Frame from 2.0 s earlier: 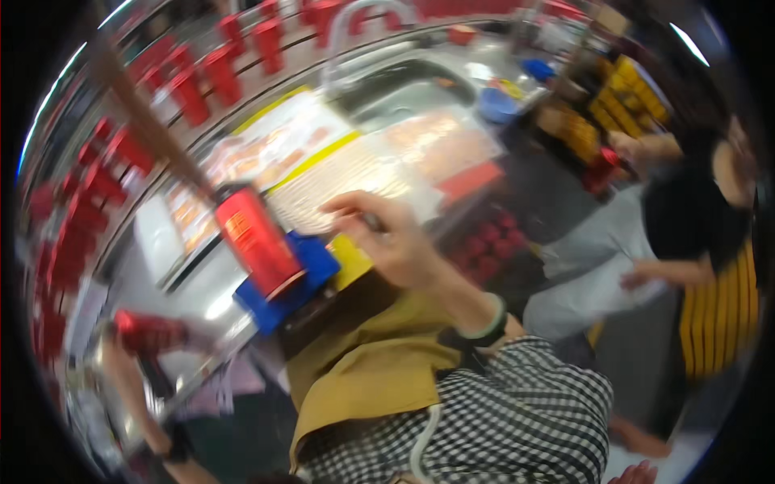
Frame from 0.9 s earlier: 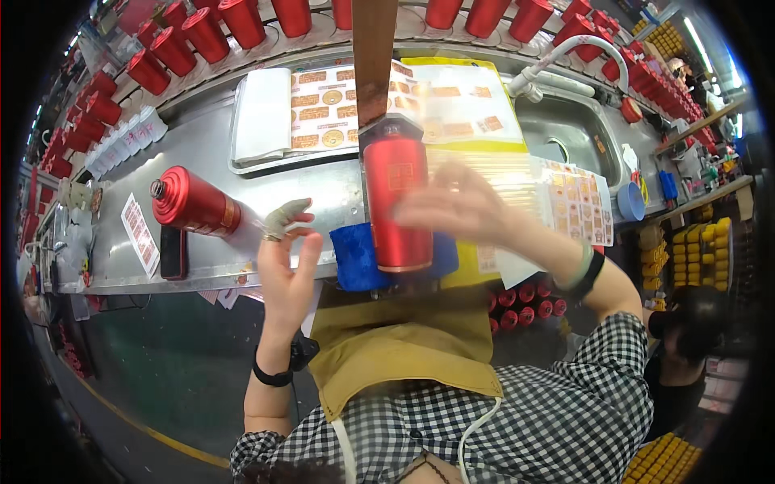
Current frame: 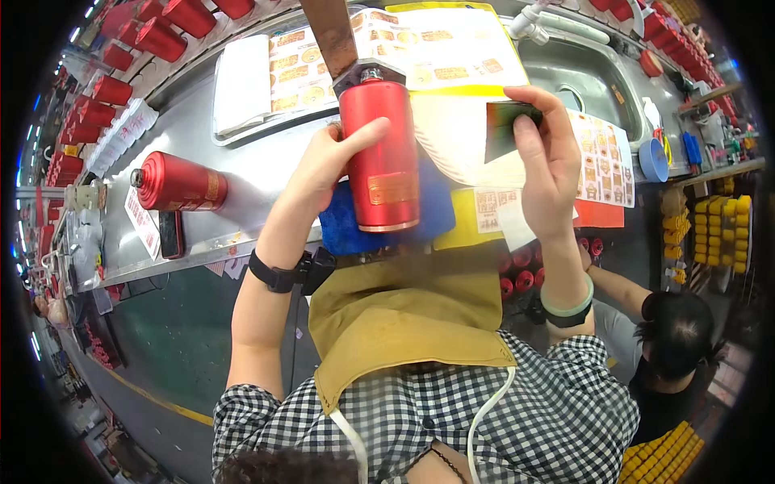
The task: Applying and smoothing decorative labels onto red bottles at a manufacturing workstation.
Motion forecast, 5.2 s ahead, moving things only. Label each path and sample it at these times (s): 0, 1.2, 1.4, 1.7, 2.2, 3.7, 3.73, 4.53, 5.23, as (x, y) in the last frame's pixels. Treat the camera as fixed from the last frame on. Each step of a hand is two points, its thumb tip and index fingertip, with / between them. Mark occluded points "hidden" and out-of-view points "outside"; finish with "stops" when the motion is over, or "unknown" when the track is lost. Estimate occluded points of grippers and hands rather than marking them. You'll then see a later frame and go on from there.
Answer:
red bottle with full gold labels: (380, 154) (379, 223) (404, 245) (592, 317) (520, 330) hidden hidden (542, 324) (542, 324)
red embossed bottle: hidden hidden hidden hidden hidden (196, 4) outside outside (190, 177)
small dark green squeegee: (509, 127) (450, 84) (509, 162) (650, 325) hidden (571, 265) (570, 265) (514, 258) (411, 244)
left hand: (378, 119)/(377, 129) (300, 166)/(407, 179) (320, 164)/(418, 183) (475, 227)/(493, 132) (433, 204)/(444, 172) outside outside (550, 17)/(551, 44) (203, 132)/(259, 99)
right hand: (524, 121)/(507, 93) (401, 85)/(408, 93) (457, 131)/(436, 128) (628, 303)/(639, 271) (522, 332)/(522, 331) (567, 243)/(569, 235) (566, 244)/(569, 236) (536, 234)/(543, 222) (389, 262)/(402, 210)

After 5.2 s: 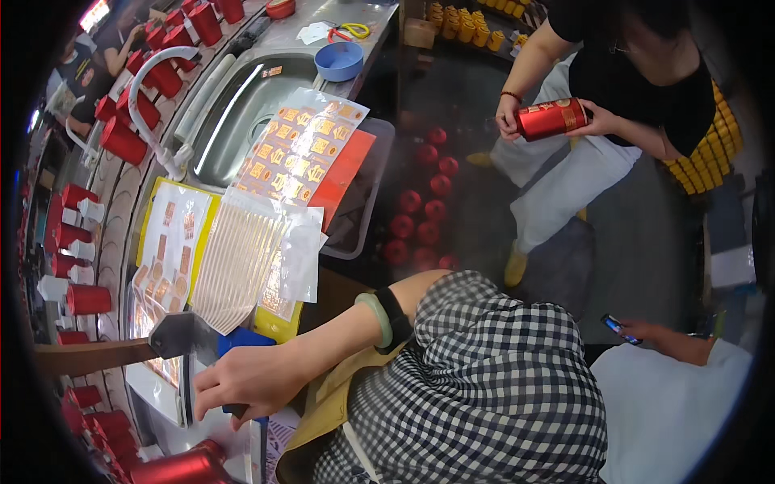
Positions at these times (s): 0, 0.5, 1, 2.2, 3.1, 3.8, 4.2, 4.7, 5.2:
red embossed bottle: (182, 468) (235, 387) (209, 364) (215, 368) (218, 374) (215, 367) stops
small dark green squeegee: (236, 410) hidden hidden hidden hidden (155, 293) (171, 342) (176, 324) (175, 326)
gold Chinese-character decal: hidden hidden hidden hidden (257, 135) (164, 325) (196, 366) (202, 361) (202, 363)
left hand: (160, 453)/(159, 412) (209, 392)/(211, 369) (184, 366)/(194, 348) (224, 366)/(188, 368) (225, 374)/(191, 375) (197, 379)/(193, 360) (204, 371)/(187, 361) (210, 366)/(192, 360) (209, 368)/(193, 361)
right hand: (244, 425)/(207, 412) (286, 405)/(218, 373) (258, 386)/(197, 342) (198, 146)/(205, 137) (248, 128)/(247, 125) (155, 307)/(148, 308) (174, 352)/(162, 351) (176, 352)/(178, 334) (174, 353)/(178, 337)

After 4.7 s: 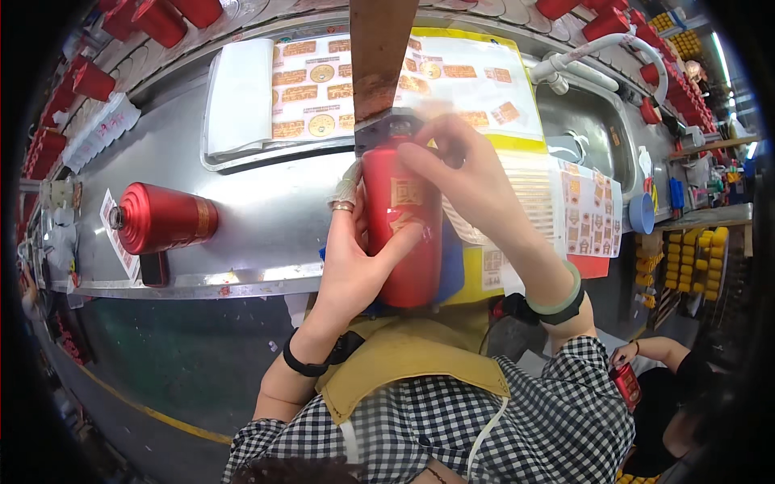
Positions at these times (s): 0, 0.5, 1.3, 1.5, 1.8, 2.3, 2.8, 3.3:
small dark green squeegee: (451, 152) (450, 153) (453, 160) (453, 159) (458, 162) (458, 160) (461, 161) (459, 173)
left hand: (419, 229)/(373, 169) (418, 229)/(373, 172) (390, 185)/(371, 145) (389, 183)/(370, 144) (403, 195)/(369, 145) (405, 195)/(369, 145) (392, 184)/(371, 145) (386, 182)/(370, 145)
right hand: (403, 156)/(420, 148) (400, 152)/(417, 150) (404, 161)/(415, 148) (405, 158)/(417, 146) (406, 161)/(416, 150) (406, 160)/(419, 150) (409, 162)/(419, 149) (405, 182)/(418, 152)

